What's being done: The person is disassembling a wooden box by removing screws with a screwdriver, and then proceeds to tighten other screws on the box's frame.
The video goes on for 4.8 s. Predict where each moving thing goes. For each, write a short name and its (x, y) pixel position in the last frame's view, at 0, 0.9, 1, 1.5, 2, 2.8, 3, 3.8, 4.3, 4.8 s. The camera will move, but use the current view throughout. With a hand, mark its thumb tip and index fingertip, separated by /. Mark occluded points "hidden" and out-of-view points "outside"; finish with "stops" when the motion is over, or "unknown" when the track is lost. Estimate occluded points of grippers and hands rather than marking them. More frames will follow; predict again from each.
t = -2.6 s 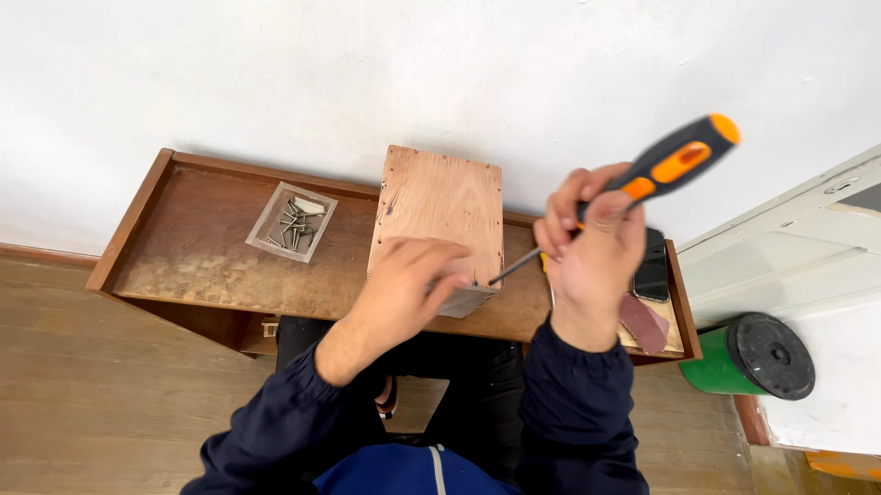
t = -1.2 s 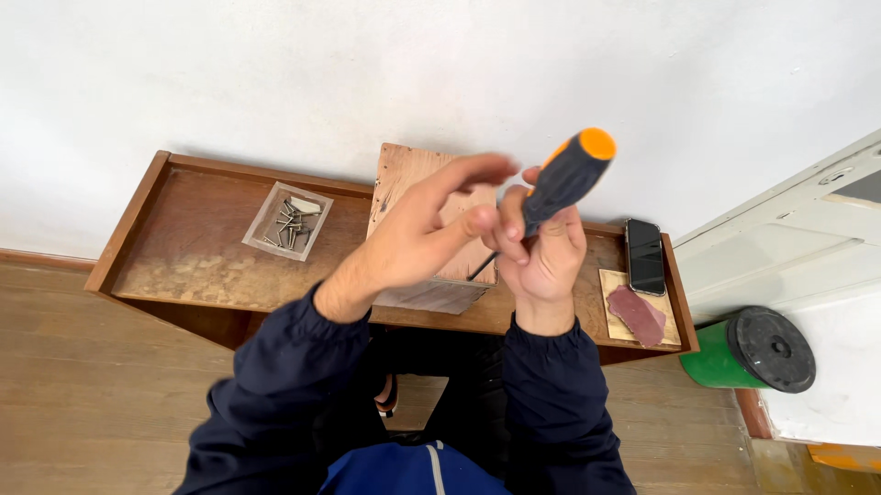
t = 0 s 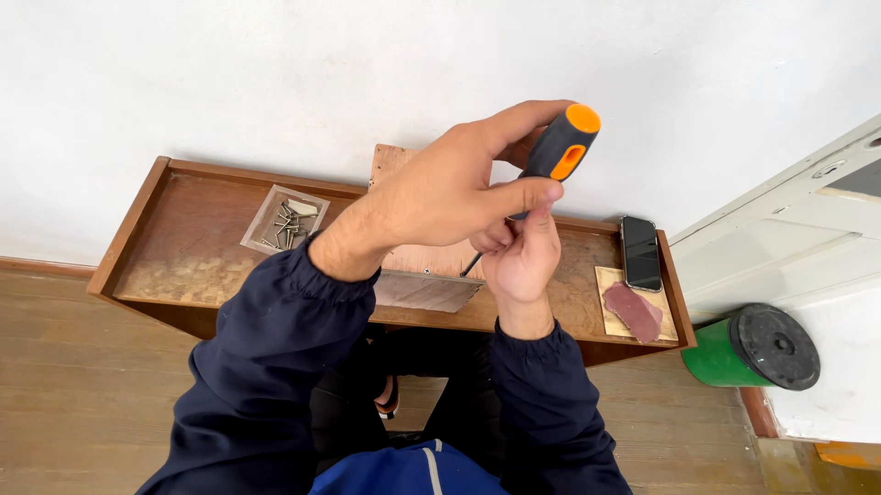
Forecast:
black and orange screwdriver: (537, 182) (548, 179) (541, 179) (526, 178) (556, 199) (644, 219) (603, 202) (506, 190) (495, 186) (459, 192)
left hand: (552, 188)/(576, 109) (556, 180)/(585, 104) (577, 200)/(581, 115) (588, 216)/(562, 121) (531, 200)/(537, 127) (342, 217)/(346, 217) (282, 213)/(284, 215) (331, 218)/(351, 210) (432, 263)/(444, 250) (431, 259)/(428, 272)
right hand: (545, 204)/(503, 220) (559, 192)/(518, 230) (563, 212)/(512, 179) (525, 214)/(515, 208) (570, 206)/(528, 236) (664, 230)/(608, 214) (631, 213)/(579, 195) (526, 197)/(480, 183) (485, 194)/(472, 183) (481, 199)/(431, 192)

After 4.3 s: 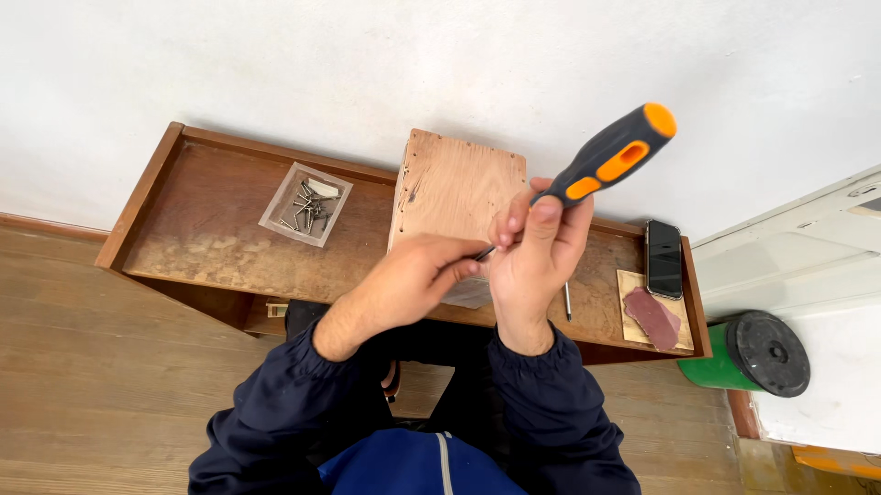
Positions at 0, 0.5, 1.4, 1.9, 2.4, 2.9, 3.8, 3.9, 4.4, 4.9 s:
black and orange screwdriver: (564, 193) (518, 193) (541, 196) (544, 199) (531, 193) (535, 193) (527, 189) (540, 187) (566, 193) (567, 200)
left hand: (478, 265)/(489, 251) (474, 260)/(468, 272) (482, 263)/(474, 263) (480, 264)/(482, 254) (479, 261)/(482, 256) (483, 266)/(473, 248) (485, 273)/(471, 260) (490, 276)/(467, 256) (485, 269)/(480, 247) (485, 265)/(490, 259)
right hand: (554, 200)/(536, 186) (543, 203)/(487, 191) (556, 208)/(512, 193) (569, 200)/(506, 199) (556, 200)/(498, 172) (568, 204)/(543, 163) (520, 213)/(549, 163) (519, 207)/(543, 166) (555, 205)/(549, 165) (535, 206)/(530, 162)

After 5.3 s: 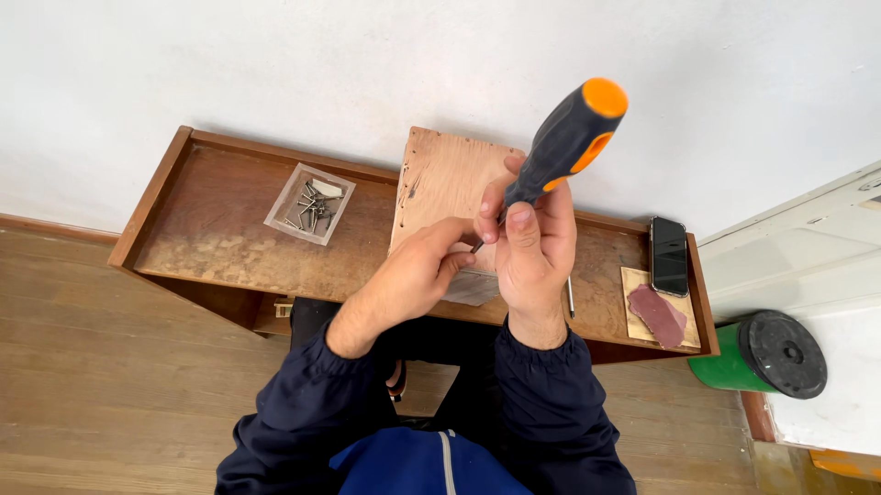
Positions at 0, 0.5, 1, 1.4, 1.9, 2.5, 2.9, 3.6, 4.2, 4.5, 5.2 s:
black and orange screwdriver: (533, 182) (545, 176) (619, 169) (526, 155) (483, 154) (471, 161) (473, 165) (551, 183) (559, 192) (623, 216) (572, 289)
left hand: (479, 254)/(484, 238) (469, 264)/(464, 259) (413, 216)/(410, 210) (293, 201)/(297, 197) (356, 211)/(360, 203) (432, 250)/(419, 236) (440, 252)/(425, 236) (424, 241)/(407, 244) (315, 193)/(308, 192) (387, 238)/(393, 219) (391, 250)/(388, 227)
right hand: (518, 202)/(512, 155) (535, 198)/(522, 152) (620, 194)/(596, 141) (531, 170)/(502, 136) (483, 167)/(459, 138) (477, 176)/(455, 129) (483, 183)/(457, 129) (573, 195)/(541, 156) (531, 223)/(491, 231) (569, 246)/(542, 258) (520, 305)/(500, 319)

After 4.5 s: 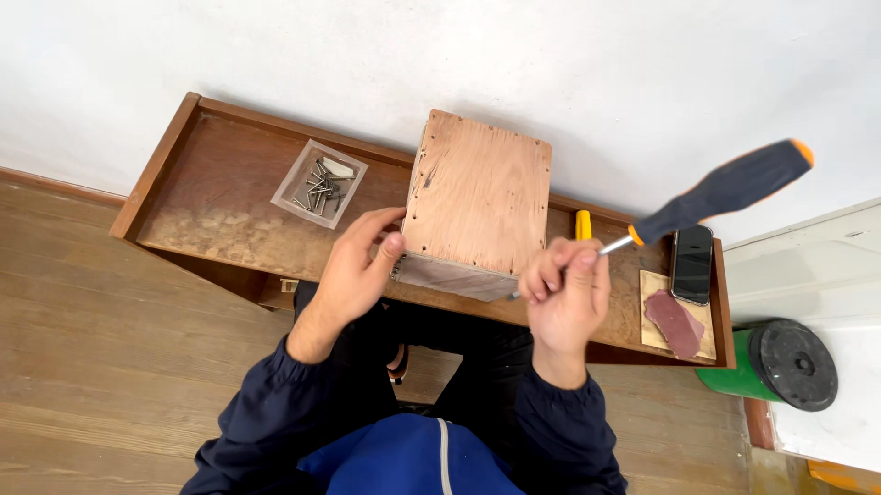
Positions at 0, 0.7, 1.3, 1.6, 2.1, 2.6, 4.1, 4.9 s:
black and orange screwdriver: (658, 224) (592, 297) (579, 332) (571, 323) (559, 325) (551, 326) stops
square plywood panel: (479, 190) (472, 201) (300, 230) (167, 279) (190, 252) (210, 229) (229, 177) (229, 177)
clear plastic tray of screws: (319, 183) (319, 183) (319, 183) (319, 183) (319, 183) (319, 183) (344, 179) (351, 180)
left hand: (398, 230)/(405, 209) (401, 242)/(399, 217) (201, 265)/(206, 242) (53, 331)/(77, 304) (92, 294)/(116, 279) (150, 284)/(137, 279) (326, 218)/(322, 198) (381, 220)/(373, 210)
right hand: (594, 252)/(562, 263) (535, 310)/(511, 322) (519, 326)/(494, 331) (513, 325)/(490, 332) (501, 332)/(481, 337) stops

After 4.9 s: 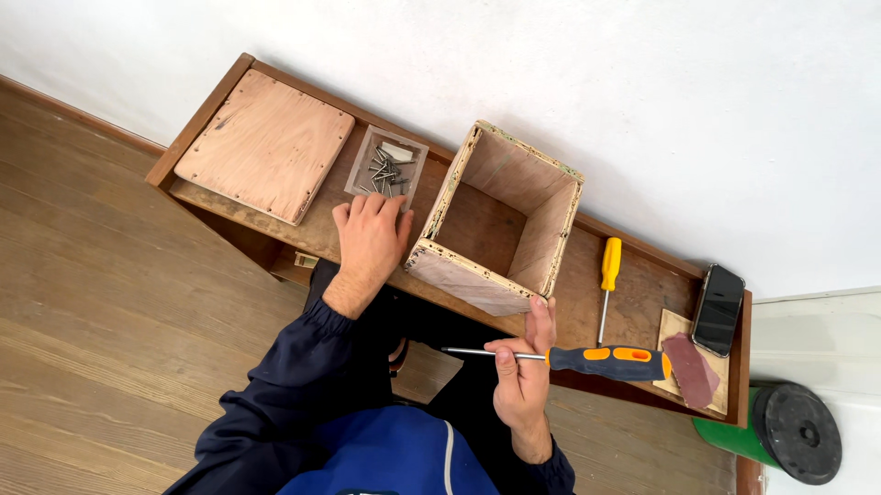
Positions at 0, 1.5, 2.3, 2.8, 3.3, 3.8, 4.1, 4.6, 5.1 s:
black and orange screwdriver: (562, 359) (623, 365) (669, 353) (686, 369) (692, 371) (732, 260) (653, 195) (615, 170) (600, 176)
wooden box frame: (497, 221) (523, 256) (548, 276) (546, 254) (548, 248) (550, 266) stops
left hand: (409, 213)/(402, 201) (436, 306)/(440, 257) (473, 328)/(464, 260) (467, 309)/(461, 253) (468, 322)/(467, 266) (456, 293)/(474, 281) (482, 274)/(499, 268) (484, 271)/(500, 267) (506, 267)/(516, 263)
right hand: (505, 349)/(484, 347) (572, 371)/(544, 384) (625, 365)/(587, 381) (646, 357)/(604, 366) (650, 357)/(608, 365) (630, 277)/(592, 291) (552, 222)/(540, 241) (528, 216)/(530, 233) (516, 219)/(524, 207)

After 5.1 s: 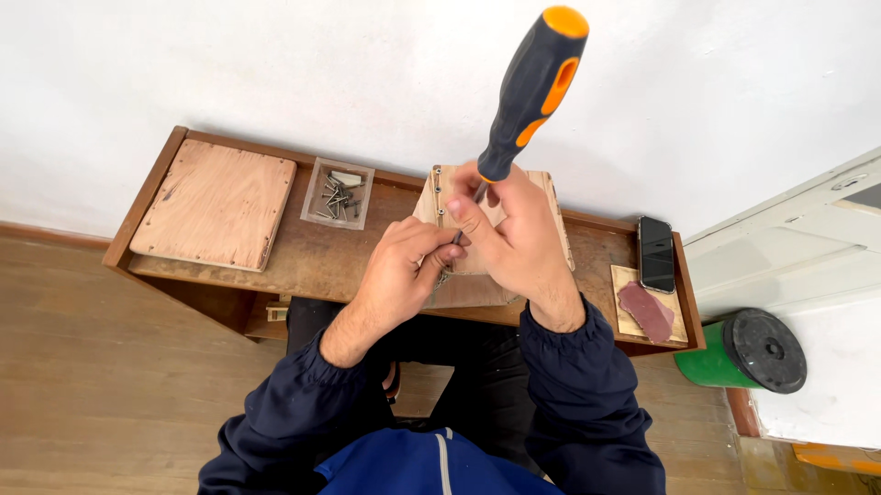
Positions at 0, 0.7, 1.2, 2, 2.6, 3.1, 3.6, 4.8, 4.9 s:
black and orange screwdriver: (502, 148) (492, 138) (485, 139) (482, 141) (486, 148) (474, 152) (466, 153) (465, 165) (464, 153)
left hand: (457, 247)/(464, 242) (469, 248)/(447, 251) (462, 240)/(459, 242) (464, 243)/(468, 239) (457, 243)/(470, 248) (454, 247)/(465, 243) (452, 247)/(448, 252) (472, 249)/(450, 248) (472, 246)/(454, 245)
right hand: (449, 197)/(453, 188) (507, 143)/(501, 93) (482, 179)/(483, 125) (483, 170)/(485, 119) (482, 175)/(479, 139) (476, 182)/(472, 132) (467, 184)/(465, 133) (467, 192)/(467, 154) (485, 172)/(456, 155)

